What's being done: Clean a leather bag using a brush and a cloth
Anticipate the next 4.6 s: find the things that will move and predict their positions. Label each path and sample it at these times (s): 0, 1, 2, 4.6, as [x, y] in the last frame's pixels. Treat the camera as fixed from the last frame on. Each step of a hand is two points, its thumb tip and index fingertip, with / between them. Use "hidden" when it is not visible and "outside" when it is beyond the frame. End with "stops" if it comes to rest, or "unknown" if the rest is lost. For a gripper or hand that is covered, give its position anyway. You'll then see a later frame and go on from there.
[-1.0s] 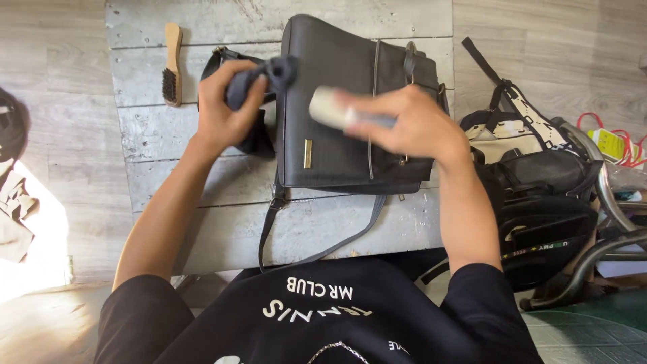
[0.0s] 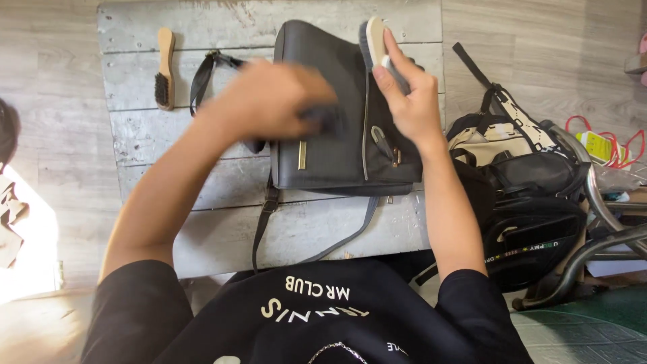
white brush with grey handle: [380, 51] [330, 85] [323, 106] [338, 111]
dark grey cloth: [308, 117] [252, 99] [253, 103] [298, 61]
left hand: [318, 115]/[318, 105] [263, 59]/[265, 56] [262, 60]/[265, 56] [303, 77]/[300, 58]
right hand: [376, 71]/[388, 35] [335, 106]/[319, 76] [331, 115]/[314, 83] [348, 119]/[329, 92]

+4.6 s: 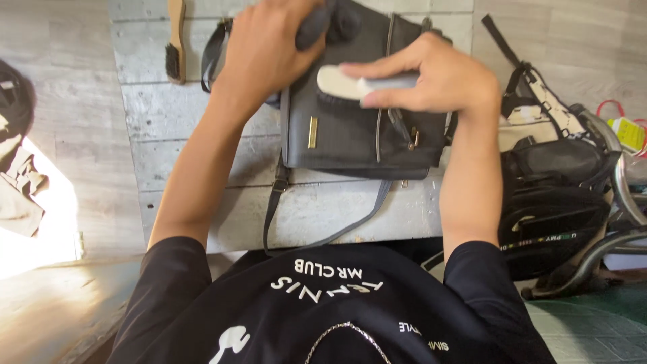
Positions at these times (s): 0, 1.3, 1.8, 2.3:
white brush with grey handle: [359, 85] [387, 27] [341, 56] [365, 6]
dark grey cloth: [318, 28] [264, 78] stops
left hand: [322, 46]/[321, 25] [286, 49]/[287, 42] [274, 28]/[279, 28] [277, 25]/[279, 24]
right hand: [369, 94]/[350, 64] [390, 49]/[383, 13] [354, 74]/[340, 42] [360, 44]/[356, 6]

